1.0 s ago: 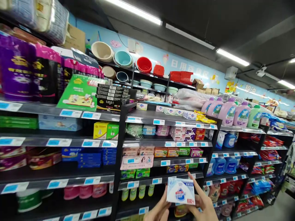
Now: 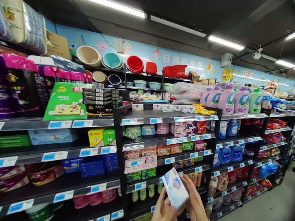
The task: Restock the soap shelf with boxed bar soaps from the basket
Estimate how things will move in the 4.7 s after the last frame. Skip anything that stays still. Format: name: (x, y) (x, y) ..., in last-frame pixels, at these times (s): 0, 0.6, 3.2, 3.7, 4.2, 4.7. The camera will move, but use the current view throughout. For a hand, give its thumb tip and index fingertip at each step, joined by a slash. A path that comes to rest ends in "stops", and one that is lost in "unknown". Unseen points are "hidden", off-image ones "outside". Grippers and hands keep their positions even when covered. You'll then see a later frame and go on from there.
white and blue Safeguard soap box: (175, 188) (177, 185) (186, 212) (189, 193) (204, 172) (211, 146)
left hand: (169, 204)/(170, 181) (172, 194)/(165, 178) outside (181, 208)/(184, 191) (199, 180)/(194, 162) (208, 152)/(202, 143)
right hand: (191, 192)/(183, 177) (191, 188)/(189, 180) (199, 206)/(181, 195) (183, 208)/(196, 181) (214, 171)/(211, 168) (220, 148)/(218, 143)

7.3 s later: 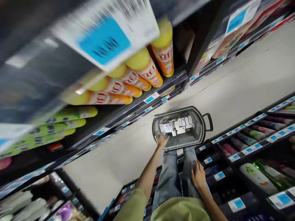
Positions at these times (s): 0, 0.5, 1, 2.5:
left hand: (168, 139)/(162, 135) (172, 128)/(165, 127) unknown
right hand: (192, 168)/(194, 161) (189, 164)/(193, 158) (190, 174)/(189, 163) unknown

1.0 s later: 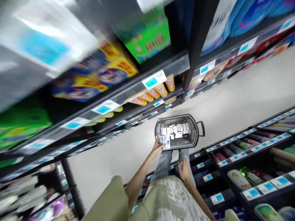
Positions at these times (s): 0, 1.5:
right hand: (180, 162)/(180, 155) outside

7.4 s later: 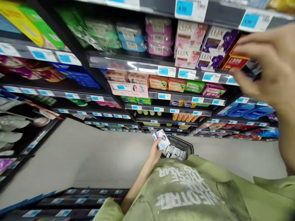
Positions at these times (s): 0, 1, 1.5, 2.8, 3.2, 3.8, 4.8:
white and blue Safeguard soap box: (161, 139) (178, 143) (172, 146) (177, 151) (175, 150) (175, 145) (182, 143)
left hand: (161, 137)/(163, 135) (178, 150)/(175, 131) (172, 151)/(169, 135) (176, 156)/(181, 140) (170, 153)/(176, 139) (173, 147)/(173, 137) (173, 144)/(174, 147)
right hand: (223, 98)/(222, 79) (181, 150)/(185, 138) (176, 153)/(180, 140) (170, 155)/(171, 148) (173, 155)/(177, 144) (176, 152)/(185, 141) (187, 141)/(188, 143)

